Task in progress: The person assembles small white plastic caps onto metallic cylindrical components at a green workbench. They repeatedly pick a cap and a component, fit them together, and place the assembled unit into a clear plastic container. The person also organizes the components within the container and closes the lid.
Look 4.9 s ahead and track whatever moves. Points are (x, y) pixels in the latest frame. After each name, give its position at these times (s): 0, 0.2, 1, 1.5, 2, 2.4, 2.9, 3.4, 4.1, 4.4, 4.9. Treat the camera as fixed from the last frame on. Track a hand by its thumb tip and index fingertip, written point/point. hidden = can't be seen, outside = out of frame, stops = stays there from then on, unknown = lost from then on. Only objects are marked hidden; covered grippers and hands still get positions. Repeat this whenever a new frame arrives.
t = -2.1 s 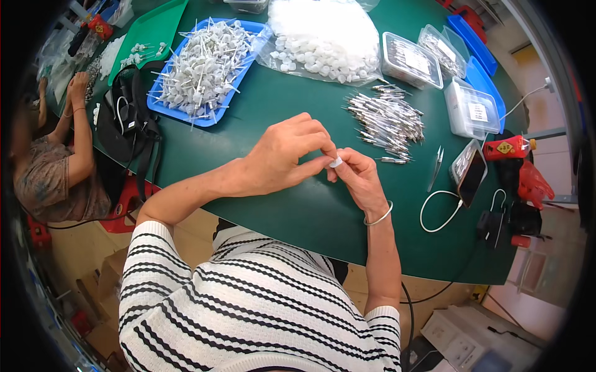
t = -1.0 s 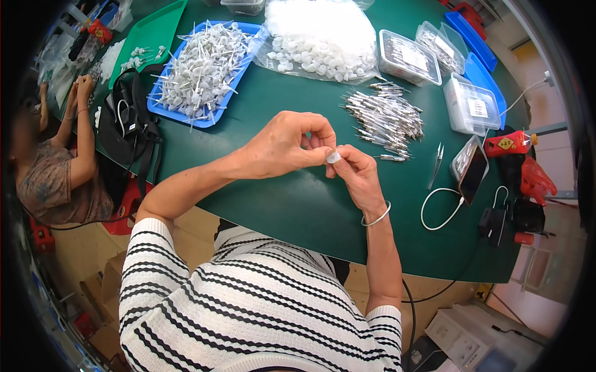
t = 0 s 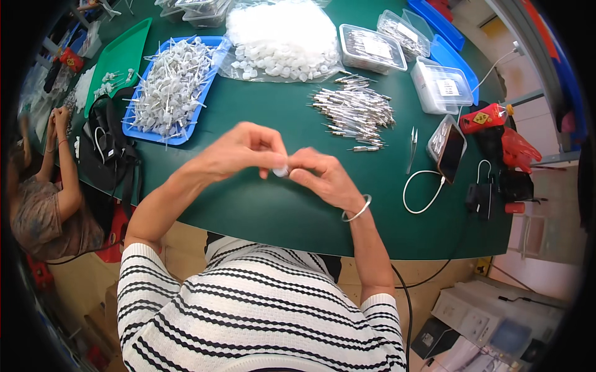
small white plastic cap: hidden hidden hidden hidden (277, 81) (294, 121) (308, 136) (307, 136) stops
thin metal cylindrical component: hidden hidden (291, 197) (329, 148) (348, 123) (338, 130) (334, 133) (335, 135) (334, 138) stops
left hand: (284, 163)/(280, 165) (186, 66)/(187, 68) (279, 72)/(275, 64) (272, 73)/(268, 70) (275, 86)/(277, 76) (295, 123)/(291, 120) (303, 141)/(312, 132) (301, 136)/(309, 128) (297, 132)/(308, 132) stops
right hand: (292, 173)/(287, 169) (366, 145)/(366, 140) (300, 219)/(283, 211) (336, 336)/(356, 332) (340, 126)/(332, 117) (337, 132)/(331, 123) (333, 135)/(330, 127) (327, 138)/(326, 130) (322, 138)/(327, 135) (321, 139)/(325, 136) (317, 140)/(323, 137)

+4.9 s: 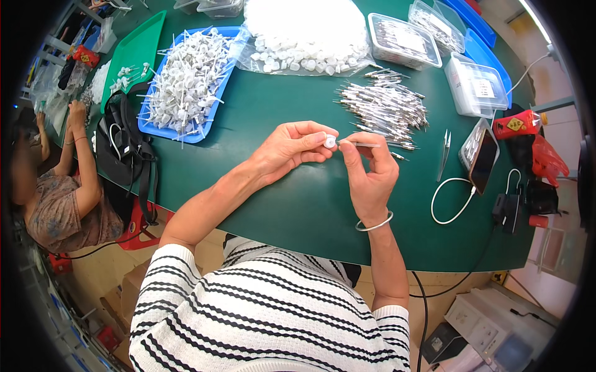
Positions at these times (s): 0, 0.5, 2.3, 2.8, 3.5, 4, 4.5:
thin metal cylindrical component: (359, 144) (358, 144) (355, 145) (354, 144) (354, 144) (350, 148) (339, 145)

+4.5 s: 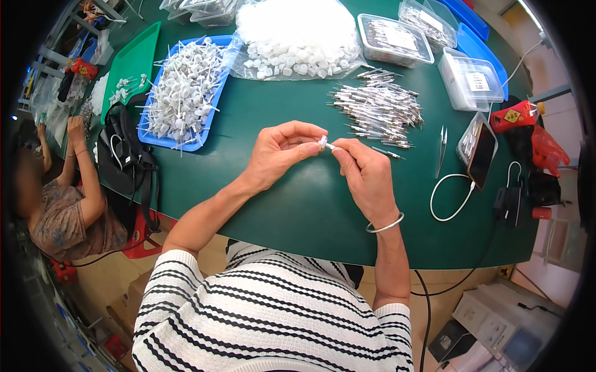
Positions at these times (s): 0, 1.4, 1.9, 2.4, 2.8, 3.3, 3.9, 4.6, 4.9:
small white plastic cap: (322, 142) (323, 151) (327, 149) (328, 158) (325, 163) (323, 172) hidden hidden hidden
thin metal cylindrical component: (387, 153) (387, 153) (387, 153) (387, 153) (387, 153) (387, 153) (389, 153) (362, 130) (376, 130)
left hand: (315, 147)/(322, 133) (317, 154)/(319, 145) (318, 157)/(321, 140) (317, 158)/(319, 152) (319, 160)/(320, 153) (327, 165)/(324, 163) (185, 72)/(186, 66) (305, 73)/(302, 67) (302, 93)/(301, 87)
right hand: (336, 151)/(337, 149) (330, 156)/(337, 158) (332, 153)/(326, 157) (330, 158)/(322, 161) (330, 162)/(324, 168) (328, 169)/(319, 174) (398, 154)/(400, 150) (366, 134)/(364, 126) (377, 132)/(375, 128)

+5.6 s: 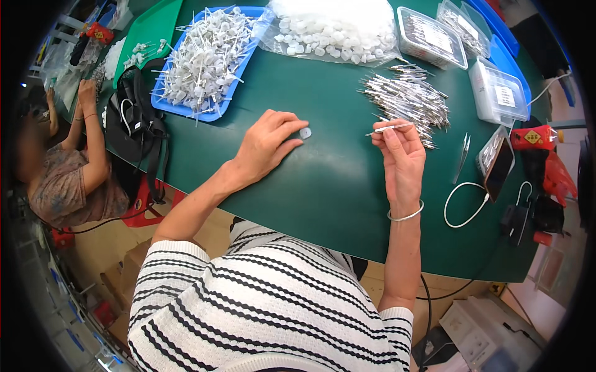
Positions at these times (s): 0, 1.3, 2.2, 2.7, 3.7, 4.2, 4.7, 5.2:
small white plastic cap: (305, 133) (360, 136) (358, 136) (359, 138) (356, 138) stops
thin metal cylindrical component: (388, 128) (397, 133) (393, 139) (390, 140) (388, 140) (387, 141) stops
left hand: (296, 138)/(303, 126) (354, 130)/(362, 126) stops
right hand: (389, 129)/(389, 122) (385, 133)/(391, 131) (374, 136)/(381, 137) (371, 136)/(381, 138) (368, 137)/(378, 137) stops

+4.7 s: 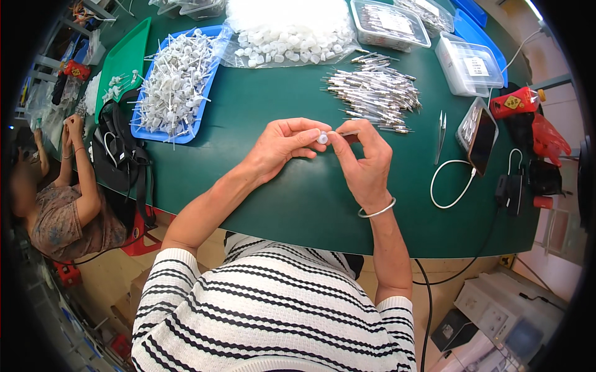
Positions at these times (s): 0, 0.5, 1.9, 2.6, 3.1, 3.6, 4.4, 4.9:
thin metal cylindrical component: (346, 133) (344, 135) (343, 133) (341, 135) (334, 131) (331, 135) (325, 136) hidden
left hand: (316, 129)/(327, 128) (314, 129)/(325, 129) (315, 129)/(324, 130) (314, 130)/(324, 131) (311, 126)/(316, 117) (312, 135)/(320, 123) (313, 136)/(318, 125) (319, 147)/(323, 131)
right hand: (332, 135)/(340, 133) (331, 136)/(341, 134) (330, 136)/(341, 136) (328, 139)/(337, 135) (340, 131)/(344, 119) (333, 138)/(333, 137) (326, 137)/(329, 136) (326, 143)/(327, 143)

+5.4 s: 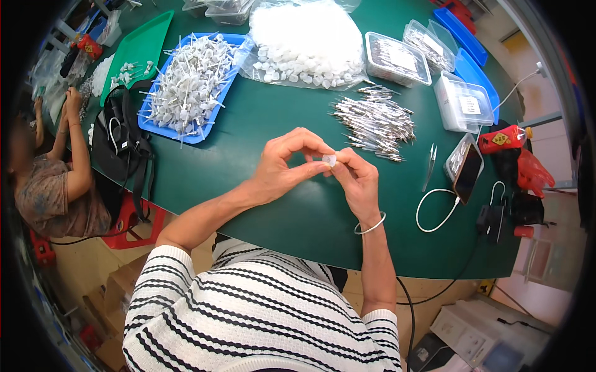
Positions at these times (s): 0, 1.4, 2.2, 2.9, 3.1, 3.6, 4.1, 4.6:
small white plastic cap: (329, 160) (309, 189) hidden hidden hidden hidden hidden hidden
small white plastic cap: hidden hidden hidden hidden (292, 87) (316, 133) (329, 156) (325, 149)
thin metal cylindrical component: hidden hidden (388, 158) (362, 149) (368, 145) (362, 145) (357, 149) (359, 152)
left hand: (323, 168)/(328, 154) (315, 186)/(311, 182) (201, 55)/(201, 51) (293, 89)/(296, 83) (292, 87)/(294, 79) (316, 133)/(319, 127) (325, 153)/(331, 147) (317, 144)/(326, 140)
right hand: (331, 164)/(326, 162) (315, 193)/(308, 192) (397, 165)/(399, 160) (367, 150)/(363, 137) (370, 151)/(366, 139) (361, 150)/(361, 140) (352, 154)/(354, 142) (354, 155)/(356, 147)

